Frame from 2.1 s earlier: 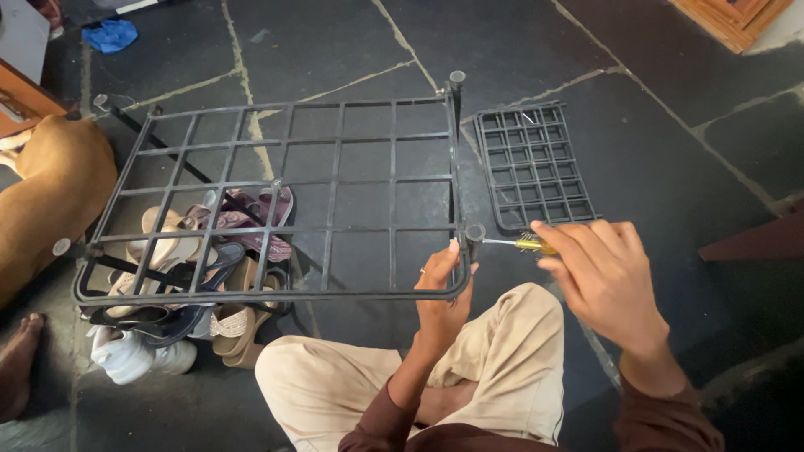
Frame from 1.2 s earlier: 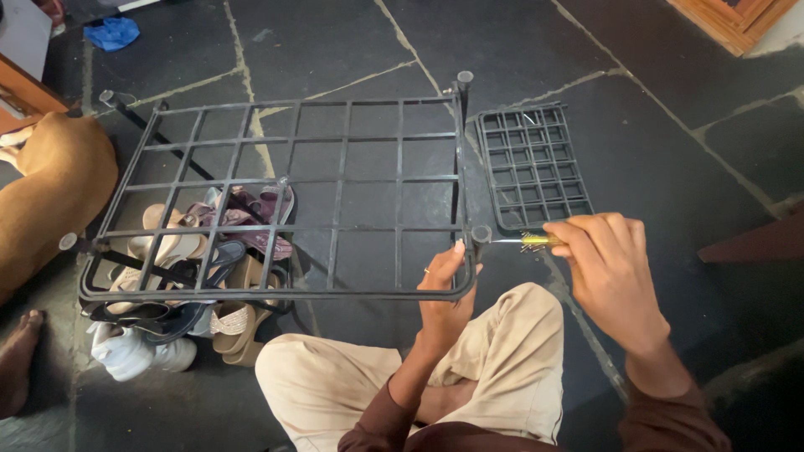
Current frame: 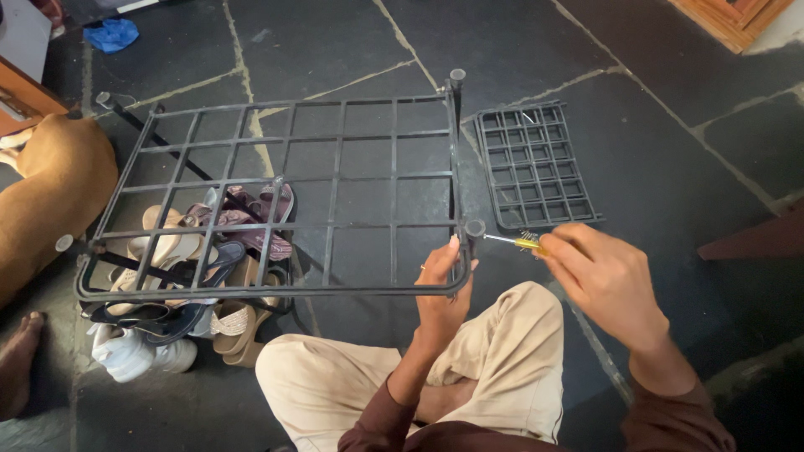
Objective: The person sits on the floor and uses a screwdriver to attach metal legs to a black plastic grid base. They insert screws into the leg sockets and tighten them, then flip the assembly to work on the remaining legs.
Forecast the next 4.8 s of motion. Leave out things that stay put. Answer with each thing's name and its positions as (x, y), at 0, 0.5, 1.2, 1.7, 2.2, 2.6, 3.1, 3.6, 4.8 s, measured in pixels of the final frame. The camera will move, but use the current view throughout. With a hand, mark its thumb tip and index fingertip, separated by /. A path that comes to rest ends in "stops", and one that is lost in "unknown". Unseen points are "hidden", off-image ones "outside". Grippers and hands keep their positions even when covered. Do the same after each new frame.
yellow-handled screwdriver: (530, 245) (533, 243) (532, 241) (533, 258) (565, 241) (547, 245) (554, 251) (511, 258) (514, 270)
black U-shaped metal leg frame: (193, 168) (193, 167) (192, 168) (202, 171) (211, 171) (198, 167) stops
left hand: (473, 263)/(456, 240) (474, 265)/(456, 242) (474, 266)/(456, 243) (480, 271)/(471, 247) (483, 270)/(462, 246) (476, 265)/(451, 235) (472, 264)/(447, 235) (451, 261)/(433, 232) (455, 242)/(451, 240)
right hand: (540, 256)/(544, 239) (542, 253)/(543, 235) (547, 250)/(543, 231) (543, 263)/(545, 249) (565, 254)/(583, 232) (549, 256)/(546, 237) (532, 262)/(540, 238) (477, 244)/(484, 236) (488, 247)/(492, 241)

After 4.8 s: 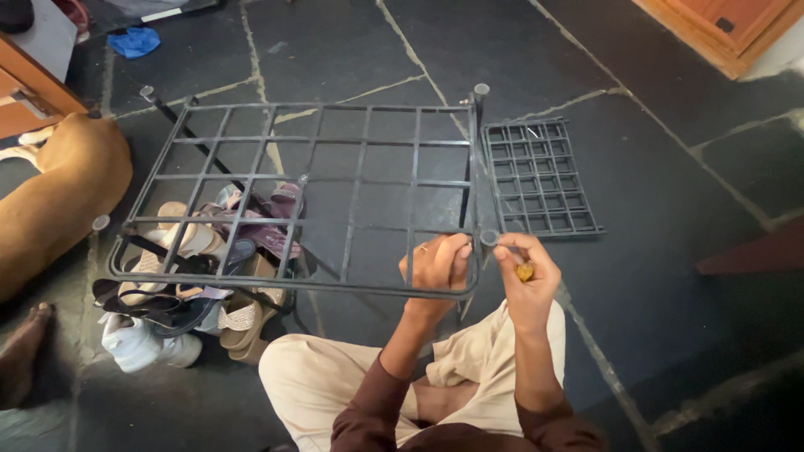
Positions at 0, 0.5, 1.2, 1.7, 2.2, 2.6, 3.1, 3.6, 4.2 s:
yellow-handled screwdriver: (524, 271) (528, 274) (529, 277) (532, 275) (527, 277) (522, 278) (525, 278) (507, 279) (510, 276)
black plastic grid shelf: (304, 196) (305, 198) (305, 202) (303, 218) (300, 218) (297, 219) (303, 215) (284, 222) (288, 224)
black U-shaped metal leg frame: (470, 186) (470, 186) (468, 186) (456, 186) (456, 184) (454, 186) (457, 186) (447, 187) (446, 189)
black U-shaped metal leg frame: (221, 168) (222, 168) (221, 171) (214, 183) (213, 183) (210, 184) (215, 183) (201, 185) (199, 190)
left hand: (467, 242)/(463, 241) (467, 253)/(463, 244) (468, 248)/(465, 262) (477, 233)/(453, 228) (471, 252)/(461, 224) (469, 252)/(471, 246) (472, 244)/(471, 246) (451, 233)/(462, 258) (459, 247)/(466, 263)

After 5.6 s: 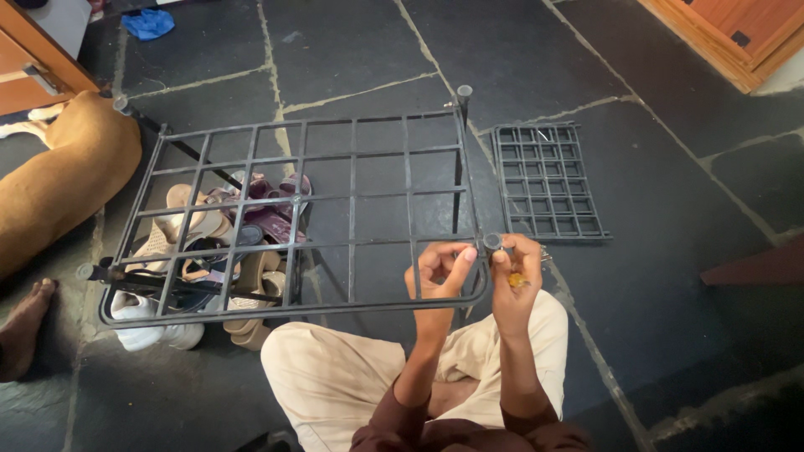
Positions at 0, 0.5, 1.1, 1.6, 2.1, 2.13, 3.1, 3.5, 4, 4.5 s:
yellow-handled screwdriver: (516, 279) (514, 279) (516, 279) (523, 273) (524, 269) (524, 269) (529, 268) (537, 259) (540, 249) (581, 263)
black plastic grid shelf: (300, 212) (297, 214) (298, 212) (299, 210) (298, 211) (298, 211) (294, 213) (291, 223) (295, 258) (372, 279)
black U-shaped metal leg frame: (459, 186) (457, 186) (456, 185) (456, 182) (452, 182) (452, 182) (448, 183) (446, 184) (424, 192) (459, 159)
black U-shaped metal leg frame: (214, 171) (212, 172) (212, 172) (213, 170) (209, 172) (209, 172) (205, 176) (201, 186) (188, 234) (305, 284)
small silver screw: hidden hidden hidden (502, 238) (499, 233) (499, 234) (495, 232) (500, 224) (502, 220) (544, 238)
left hand: (467, 252)/(466, 249) (429, 247)/(444, 251) (444, 253)/(443, 241) (467, 257)/(463, 244) (476, 264)/(466, 237) (476, 264)/(467, 237) (475, 260)/(465, 234) (475, 261)/(466, 237) (471, 266)/(445, 235) (466, 266)/(430, 235)
right hand: (499, 254)/(504, 245) (497, 253)/(503, 245) (496, 252)/(503, 244) (499, 245)/(505, 236) (496, 237)/(500, 236) (497, 237)/(500, 236) (508, 235)/(506, 230) (518, 230)/(517, 225) (521, 224)/(517, 222) (564, 245)/(556, 243)

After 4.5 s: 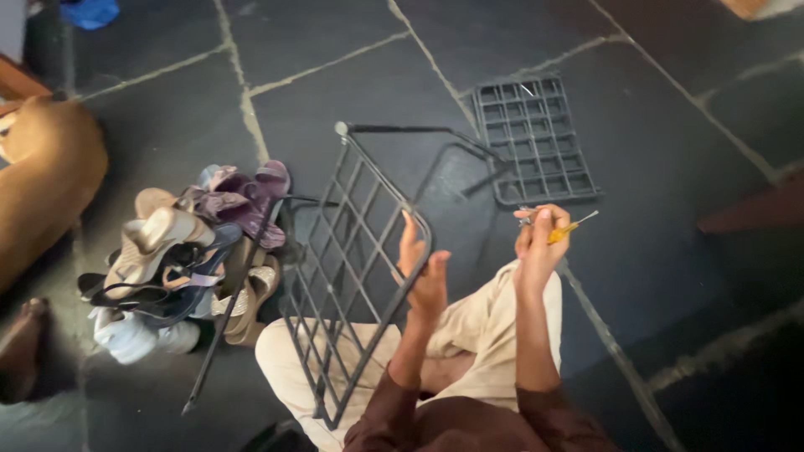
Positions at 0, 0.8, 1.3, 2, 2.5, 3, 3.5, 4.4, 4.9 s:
yellow-handled screwdriver: (567, 230) (564, 230) (564, 219) (492, 287) (565, 229) (559, 219) (538, 193) (510, 162) (549, 113)
black plastic grid shelf: (352, 274) (376, 266) (365, 278) (362, 282) (363, 276) (371, 274) (383, 280) (400, 281) (396, 251)
black U-shaped metal leg frame: (433, 133) (435, 108) (435, 108) (435, 108) (435, 108) (435, 108) (435, 108) (453, 93) (464, 26)
small silver screw: (526, 208) (543, 234) hidden hidden hidden hidden hidden hidden hidden
left hand: (448, 248)/(407, 220) (464, 271)/(457, 256) (457, 281)/(463, 287) (465, 280)/(476, 269) (467, 278)/(484, 272) (455, 320)/(465, 311) (473, 375)/(471, 359) (429, 356)/(440, 347) (420, 313)/(438, 306)
right hand: (547, 214)/(540, 212) (545, 221)/(545, 218) (544, 200)/(546, 197) (479, 286)/(481, 277) (544, 228)/(547, 229) (539, 210)/(542, 215) (531, 189)/(507, 198) (494, 167)/(493, 175) (533, 130)/(527, 106)

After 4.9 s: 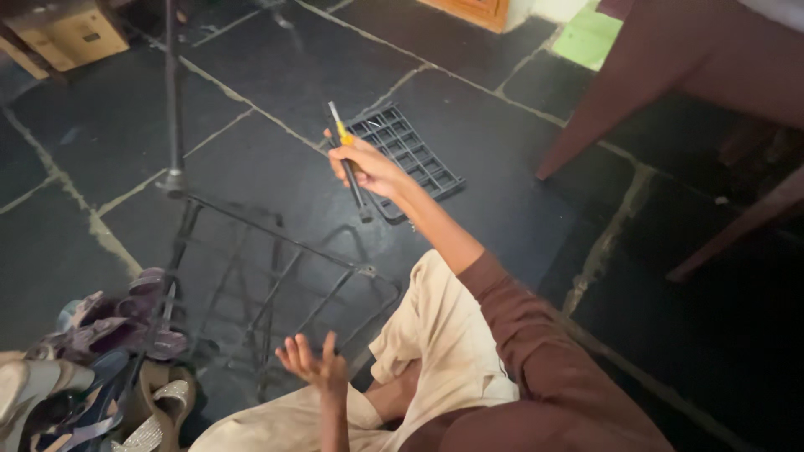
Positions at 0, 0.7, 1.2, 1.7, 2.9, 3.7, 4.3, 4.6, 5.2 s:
yellow-handled screwdriver: (343, 133) (322, 148) (279, 148) (267, 162) (327, 171) (343, 280) (333, 270) (329, 273) (316, 286)
black plastic grid shelf: (270, 299) (267, 291) (278, 295) (307, 288) (312, 308) (317, 262) (322, 236) (313, 240) (330, 259)
black U-shaped metal leg frame: (251, 88) (238, 111) (198, 154) (174, 181) (191, 193) (219, 191) (219, 193) (205, 202) (224, 185)
left hand: (317, 347)/(330, 332) (337, 308)/(324, 303) (335, 301)/(316, 294) (359, 269)/(332, 253) (289, 394)/(278, 363) (307, 322)/(285, 311) (329, 309)/(323, 305) (315, 324)/(316, 323) (321, 333)/(329, 334)
right hand: (335, 150)/(326, 134) (309, 166)/(299, 143) (270, 173)/(258, 145) (270, 182)/(261, 172) (309, 180)/(303, 157) (346, 290)/(348, 268) (342, 284)/(347, 255) (346, 280)/(343, 252) (321, 289)/(323, 256)

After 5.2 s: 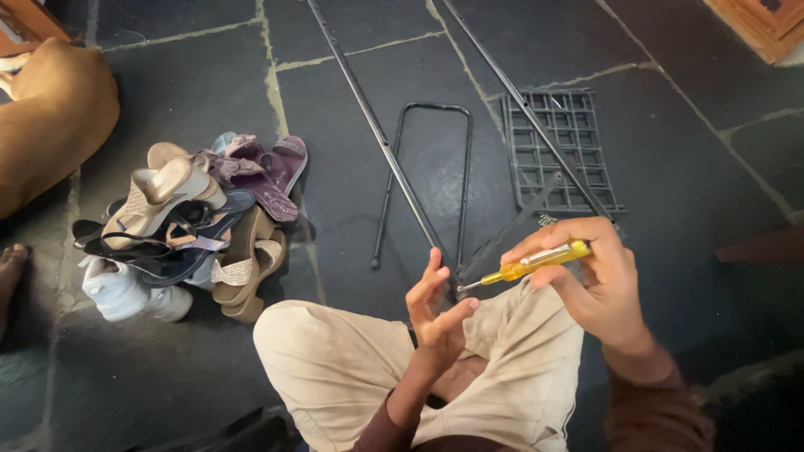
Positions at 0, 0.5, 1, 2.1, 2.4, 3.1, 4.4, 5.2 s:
yellow-handled screwdriver: (528, 265) (527, 264) (530, 265) (546, 271) (540, 292) (529, 273) (528, 272) (522, 269)
black U-shaped metal leg frame: (446, 113) (451, 119) (466, 124) (483, 130) stops
left hand: (463, 296)/(475, 303) (475, 300)/(485, 307) (486, 306)/(491, 310) (483, 315)/(506, 324) (498, 318)/(502, 322) (505, 324)/(499, 324) (504, 325)/(493, 321) (493, 323)/(497, 325)
right hand: (532, 270)/(552, 240) (522, 269)/(540, 233) (519, 275)/(525, 244) (524, 285)/(545, 248) (527, 308)/(537, 274) (536, 281)/(529, 256) (529, 281)/(526, 257) (529, 261)/(523, 255)

